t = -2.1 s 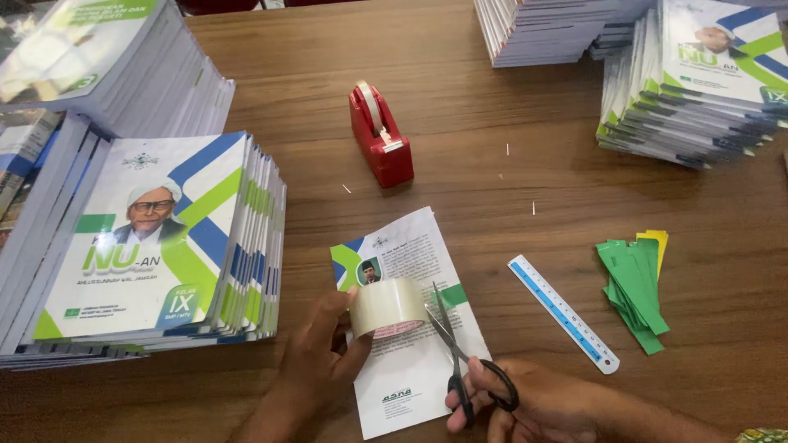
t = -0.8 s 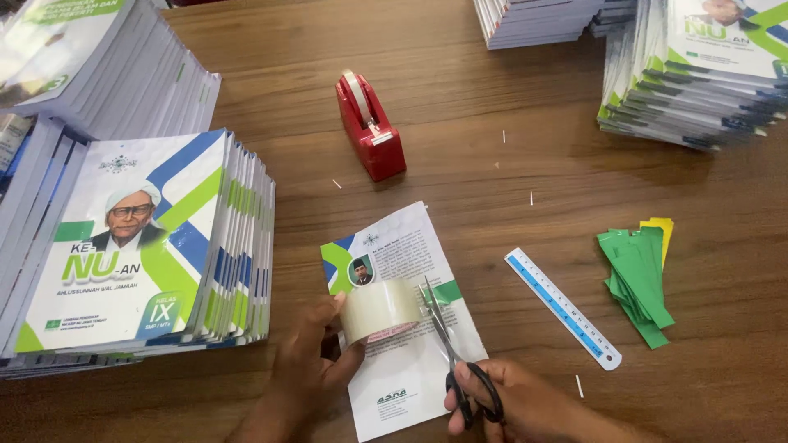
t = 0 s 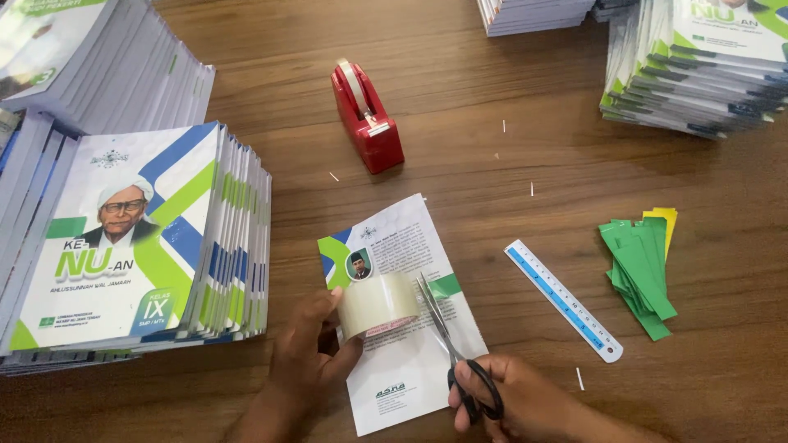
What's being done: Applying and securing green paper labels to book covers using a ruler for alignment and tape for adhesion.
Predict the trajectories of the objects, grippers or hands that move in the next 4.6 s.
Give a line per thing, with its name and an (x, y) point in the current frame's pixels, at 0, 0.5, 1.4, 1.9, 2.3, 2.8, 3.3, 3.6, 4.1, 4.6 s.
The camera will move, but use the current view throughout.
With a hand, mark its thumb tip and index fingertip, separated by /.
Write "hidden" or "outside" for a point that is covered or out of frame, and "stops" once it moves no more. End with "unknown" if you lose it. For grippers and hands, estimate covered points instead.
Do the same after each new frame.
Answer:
roll of clear packing tape: (378, 305) (379, 307) (368, 243) (486, 180) (477, 177) stops
black-handled scissors: (453, 352) (454, 355) (510, 200) (530, 203) stops
white, green and blue KE-NU-AN book: (401, 319) (401, 319) (401, 319) (401, 319) (401, 319) (400, 313) (403, 318) (414, 324) (427, 337) (443, 338)
left hand: (356, 339)/(338, 295) (359, 339)/(340, 295) (351, 261)/(334, 236) (473, 175)/(447, 207) (434, 221)/(412, 184) (414, 252)/(389, 209) (393, 247)/(367, 217) (317, 239)/(334, 250) (349, 269)/(343, 243) (422, 319)/(394, 275)
right hand: (456, 365)/(454, 403) (455, 369)/(455, 405) (509, 259)/(516, 223) (534, 220)/(542, 217) (493, 257)/(510, 230) (408, 356)/(414, 290) (435, 328)/(475, 273) (466, 309)/(472, 287) (474, 414)/(471, 383) outside/(437, 385)

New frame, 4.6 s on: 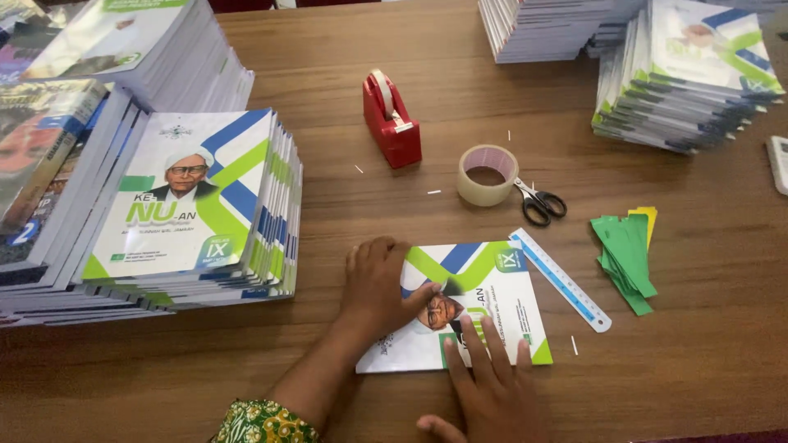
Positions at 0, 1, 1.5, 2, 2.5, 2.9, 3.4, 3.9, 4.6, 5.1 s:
white, green and blue KE-NU-AN book: (453, 305) (435, 288) (434, 277) (324, 179) (251, 177) (184, 187) stops
white, green and blue KE-NU-AN book: (710, 44) (710, 44) (710, 44) (710, 44) (710, 44) (710, 44) (710, 44) (706, 30) (546, 232) (435, 345)
left hand: (435, 289)/(411, 251) (388, 246)/(356, 215) (373, 318)/(366, 291) (200, 242)/(161, 219) (219, 249)/(196, 220) (264, 282)/(250, 225) (489, 255)/(488, 215) (645, 235)/(646, 212) (536, 211)/(554, 175) (339, 294)/(347, 271)
right hand: (415, 425)/(448, 343) (484, 389)/(481, 368) (471, 358)/(506, 299) (350, 226)/(342, 196) (241, 227)/(276, 174) (295, 221)/(291, 182) (498, 205)/(508, 168) (640, 97)/(670, 57) (608, 310)/(603, 307) (542, 383)/(520, 366)

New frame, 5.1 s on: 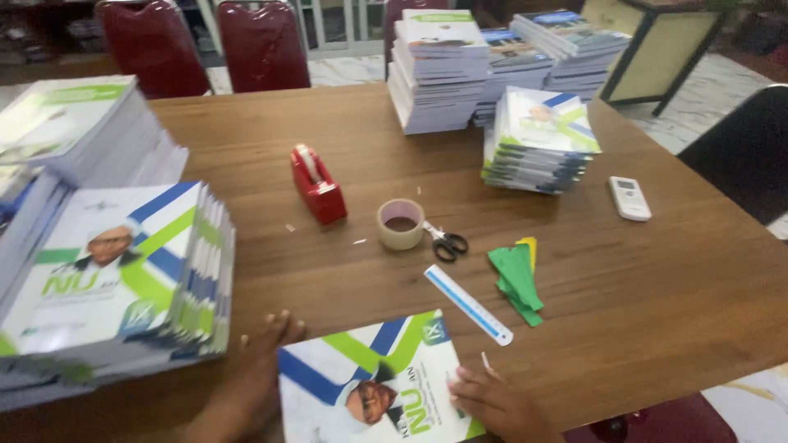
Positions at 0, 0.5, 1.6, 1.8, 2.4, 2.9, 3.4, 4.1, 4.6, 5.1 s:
white, green and blue KE-NU-AN book: (376, 391) (385, 352) (345, 297) stops
blue and white ruler: (468, 304) (468, 304) (468, 304) (468, 304) (468, 304) (468, 304) (471, 310) (474, 276) (399, 269) (399, 275)
green paper strip: hidden hidden (538, 275) (554, 273) (385, 355) (368, 347) (370, 349) (371, 351) (366, 333) (354, 322)
left hand: (279, 353)/(287, 329) (371, 419)/(361, 349) (508, 334)/(502, 315) (489, 331)/(485, 307) (356, 346)/(339, 291) (367, 348)/(356, 314) (371, 354)/(360, 305) (364, 341)/(358, 313) (378, 345)/(362, 320) (360, 318)/(353, 310)
right hand: (473, 412)/(453, 399) (471, 372)/(474, 339) (546, 284)/(546, 283) (564, 288)/(562, 279) (391, 360)/(381, 348) (398, 339)/(402, 312) (491, 333)/(499, 327) (507, 291)/(501, 281) (409, 295)/(415, 271) (407, 304)/(413, 274)

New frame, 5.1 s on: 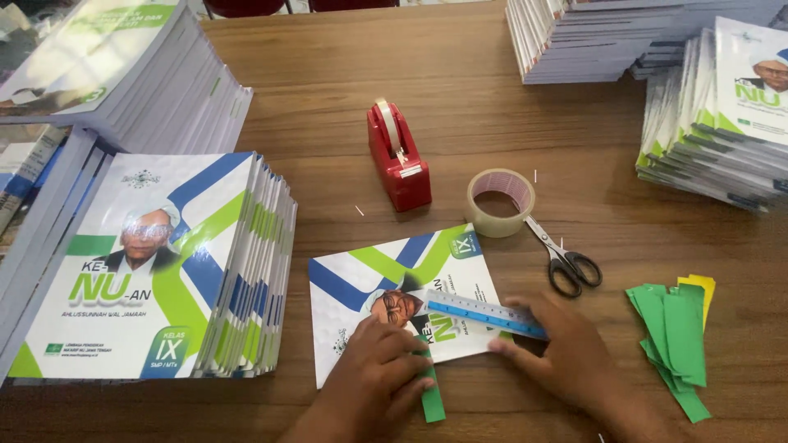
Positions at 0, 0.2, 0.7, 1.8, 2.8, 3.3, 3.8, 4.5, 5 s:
blue and white ruler: (492, 316) (496, 312) (485, 341) (481, 341) stops
green paper strip: (428, 385) (424, 380) (418, 371) (418, 371) (418, 368) stops
left hand: (438, 381)/(429, 366) (429, 377)/(421, 356) (423, 377)/(415, 342) (421, 373)/(414, 348) (420, 373)/(413, 337) stops
right hand: (494, 349)/(506, 306) (509, 335)/(511, 307) (505, 350)/(495, 315) (508, 351)/(502, 320) stops

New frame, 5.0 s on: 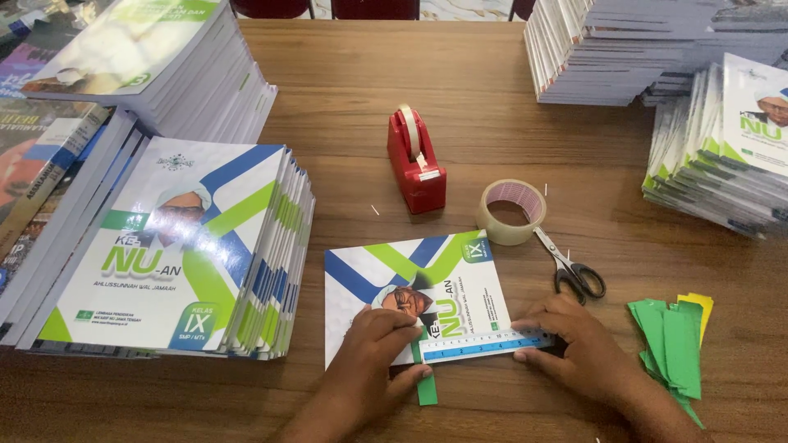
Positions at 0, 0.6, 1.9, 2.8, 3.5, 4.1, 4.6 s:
blue and white ruler: (488, 343) (490, 338) (487, 303) stops
green paper strip: (424, 367) (423, 367) hidden hidden (419, 335) (422, 361) (424, 360)
small piece of clear tape: hidden hidden hidden (425, 164) (429, 193) (451, 302) (444, 310)
left hand: (428, 373)/(421, 333) (428, 372)/(422, 332) (412, 349)/(417, 336) (422, 335)/(419, 334) (415, 342)/(418, 329) (427, 370)/(418, 328) (429, 369)/(420, 328)
right hand: (517, 355)/(510, 327) (519, 350)/(518, 326) (426, 168)/(427, 170) (425, 159)/(432, 152) (425, 208)/(433, 188) (459, 309)/(458, 307) (455, 317)/(453, 313)

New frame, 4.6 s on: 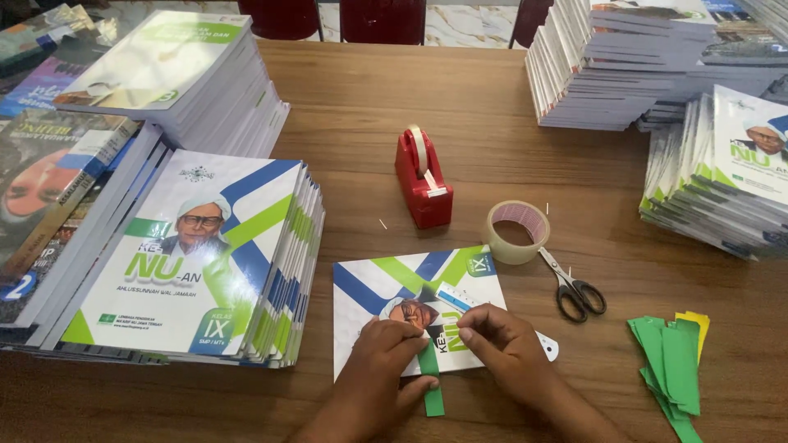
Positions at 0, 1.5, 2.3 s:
small piece of clear tape: (451, 326) (435, 361) hidden
right hand: (462, 333)/(459, 329) (442, 362)/(447, 349) (444, 355)/(433, 335)

